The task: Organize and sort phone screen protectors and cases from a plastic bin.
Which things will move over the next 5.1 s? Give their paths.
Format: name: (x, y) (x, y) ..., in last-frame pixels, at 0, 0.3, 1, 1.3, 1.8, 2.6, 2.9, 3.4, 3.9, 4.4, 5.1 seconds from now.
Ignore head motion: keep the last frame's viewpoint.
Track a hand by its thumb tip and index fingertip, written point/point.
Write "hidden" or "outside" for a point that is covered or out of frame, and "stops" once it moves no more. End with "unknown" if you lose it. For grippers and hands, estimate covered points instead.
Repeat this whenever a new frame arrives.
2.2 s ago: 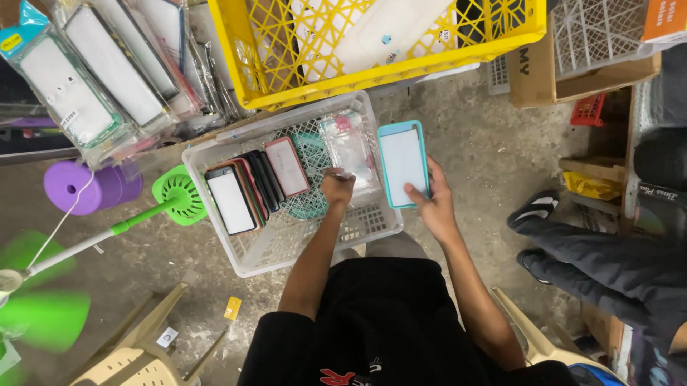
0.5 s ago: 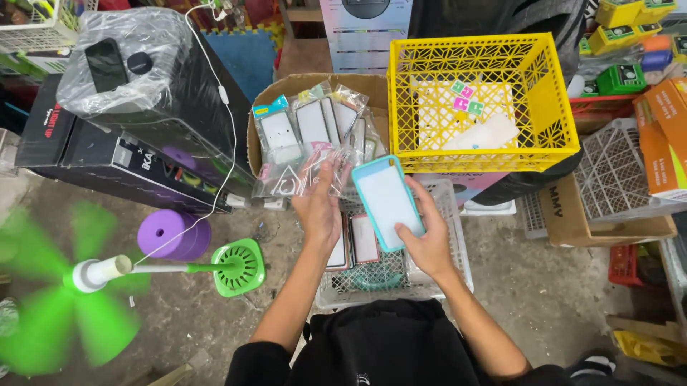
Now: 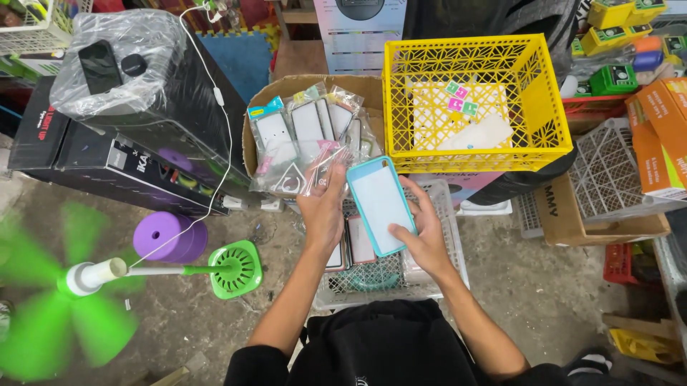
teal phone case: (381, 206) (380, 209) (393, 195) (388, 205) (386, 205) (374, 205) (355, 197) (333, 194) (328, 200) (288, 167) (280, 129)
clear plastic sleeve with pink logo and white print: (301, 169) (304, 173) (302, 164) (299, 162) (307, 161) (335, 167) (336, 182) (327, 188) (327, 194) (284, 156) (279, 126)
left hand: (338, 169)/(328, 152) (326, 166)/(320, 154) (340, 168)/(334, 153) (339, 165)/(335, 148) (355, 173)/(347, 151) (376, 195)/(356, 172) (363, 197)/(355, 179) (350, 210)/(350, 192) (313, 215)/(325, 201) (290, 193)/(279, 177) (285, 177)/(280, 150)
right hand: (388, 229)/(402, 180) (391, 231)/(399, 181) (400, 218)/(417, 173) (399, 226)/(408, 178) (395, 228)/(401, 176) (397, 218)/(420, 180) (380, 233)/(395, 184) (364, 256)/(363, 219) (341, 230)/(344, 220) (313, 190)/(312, 176) (353, 185)/(358, 171)

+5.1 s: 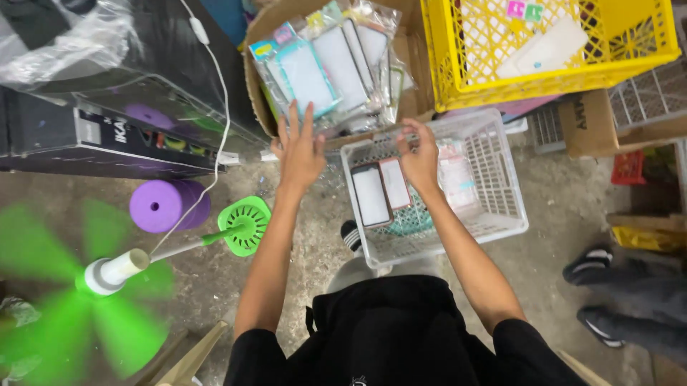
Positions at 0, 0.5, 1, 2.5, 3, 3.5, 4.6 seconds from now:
pink phone case: (395, 183) (395, 183) (392, 181) (559, 174) (513, 171) (521, 169) (530, 194)
clear plastic sleeve with blue sticker: hidden (454, 177) (454, 177) (448, 168) (447, 173) (400, 132) (381, 108)
left hand: (320, 138)/(310, 104) (383, 210)/(390, 193) (394, 218)/(399, 202) (455, 193)/(444, 189) (460, 205)/(441, 193) (434, 164)/(418, 146) (481, 151)/(436, 111)
right hand: (400, 137)/(405, 119) (400, 197)/(412, 183) (394, 198)/(410, 186) (550, 186)/(551, 177) (508, 184)/(509, 170) (514, 186)/(541, 121) (527, 210)/(539, 138)

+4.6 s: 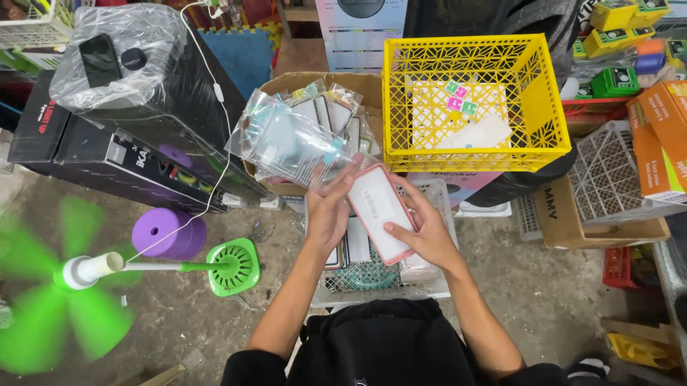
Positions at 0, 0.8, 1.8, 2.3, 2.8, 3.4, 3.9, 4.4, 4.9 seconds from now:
pink phone case: (382, 213) (386, 219) (357, 183) (357, 181) (346, 190) (345, 188) (306, 180) (287, 142) (282, 124)
clear plastic sleeve with blue sticker: (292, 145) (338, 146) (350, 174) (352, 175) (343, 183) (343, 182) (306, 175) (286, 137) (281, 120)
left hand: (349, 178)/(331, 152) (369, 188)/(356, 156) (359, 184)/(367, 176) (378, 200)/(384, 192) (354, 202)/(362, 192) (351, 221)/(342, 195) (304, 203)/(284, 181) (282, 164)/(274, 147) (288, 147)/(272, 119)
right hand: (385, 228)/(394, 176) (388, 229)/(415, 177) (383, 221)/(399, 183) (386, 220)/(388, 194) (383, 241)/(382, 209) (364, 217)/(379, 201) (324, 201)/(330, 177) (301, 162)/(311, 141) (298, 142)/(305, 126)

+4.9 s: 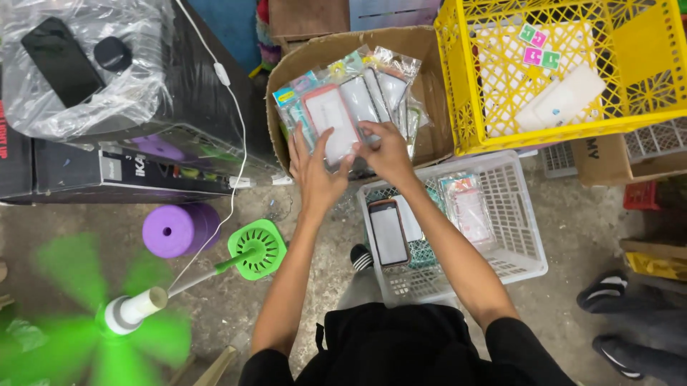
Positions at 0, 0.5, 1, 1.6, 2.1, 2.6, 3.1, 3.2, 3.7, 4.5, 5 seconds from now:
pink phone case: (332, 125) (333, 123) (346, 120) stops
clear plastic sleeve with blue sticker: (330, 120) (331, 118) (345, 115) stops
black phone case with gold corners: (409, 219) (409, 219) (409, 219) (412, 217) (470, 232) (544, 220) (531, 224) (525, 220) (489, 218) (515, 224) (511, 225)
clear plastic sleeve with pink hang tab: hidden hidden (479, 201) (479, 201) (479, 201) (463, 209) (470, 207) (478, 204) (462, 190) (415, 146) (422, 152)
left hand: (348, 157)/(326, 126) (349, 154)/(333, 132) (403, 240)/(411, 229) (418, 253)/(424, 243) (452, 236)/(449, 226) (462, 235)/(449, 227) (463, 230)/(455, 225) (466, 229)/(458, 225) (466, 239)/(448, 227) (462, 194)/(419, 167) (490, 196)/(451, 163)
right hand: (355, 145)/(359, 123) (402, 177)/(405, 158) (421, 229)/(421, 216) (420, 230)/(427, 229) (470, 243)/(475, 225) (545, 227)/(549, 216) (536, 232)/(539, 219) (530, 231)/(533, 218) (510, 242)/(521, 196) (534, 260)/(566, 198) (535, 267)/(563, 199)

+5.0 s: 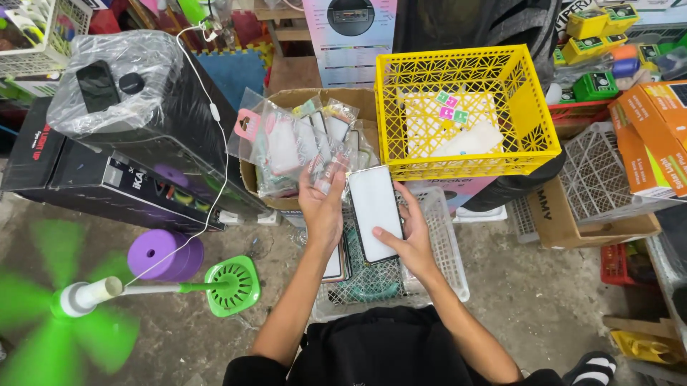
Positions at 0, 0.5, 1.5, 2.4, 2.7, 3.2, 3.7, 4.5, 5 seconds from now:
black phone case with gold corners: (376, 213) (368, 221) (349, 201) (350, 209) (355, 215) (331, 181) (301, 136) stops
clear plastic sleeve with pink hang tab: (288, 142) (310, 139) (339, 191) (347, 203) (354, 210) (329, 174) (300, 130) (299, 137) (299, 137)
left hand: (341, 178)/(321, 159) (346, 185)/(328, 161) (348, 201)/(339, 188) (356, 223)/(357, 214) (361, 238)/(357, 220) (334, 208)/(326, 188) (305, 162)/(297, 144) (365, 217)/(368, 201) (402, 284)/(396, 273)
right hand: (374, 230)/(395, 184) (371, 238)/(382, 189) (374, 237)/(384, 196) (370, 236)/(373, 227) (364, 232)/(370, 224) (357, 209)/(356, 191) (317, 161)/(321, 148) (412, 242)/(417, 231) (406, 279)/(420, 267)

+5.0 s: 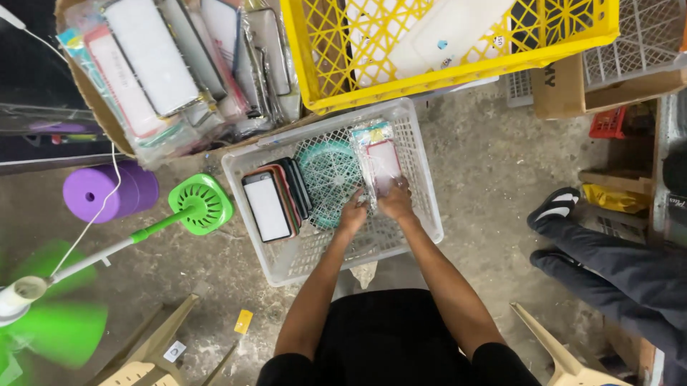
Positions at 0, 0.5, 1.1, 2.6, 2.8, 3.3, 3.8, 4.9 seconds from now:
red phone case in clear packaging: (383, 166) (382, 168) (386, 163) (294, 193) (236, 174) (128, 75) (131, 48) (163, 37)
left hand: (370, 200)/(363, 187) (377, 195)/(374, 185) (376, 197)/(379, 185) (316, 238)/(293, 209) (260, 215)/(250, 194) (159, 111)/(142, 92) (155, 74)/(117, 40) (179, 75)/(145, 36)
right hand: (375, 194)/(393, 176) (382, 196)/(400, 173) (391, 208)/(391, 187) (318, 226)/(320, 184) (281, 212)/(282, 163) (176, 119)/(154, 70) (185, 138)/(134, 61) (201, 116)/(174, 38)

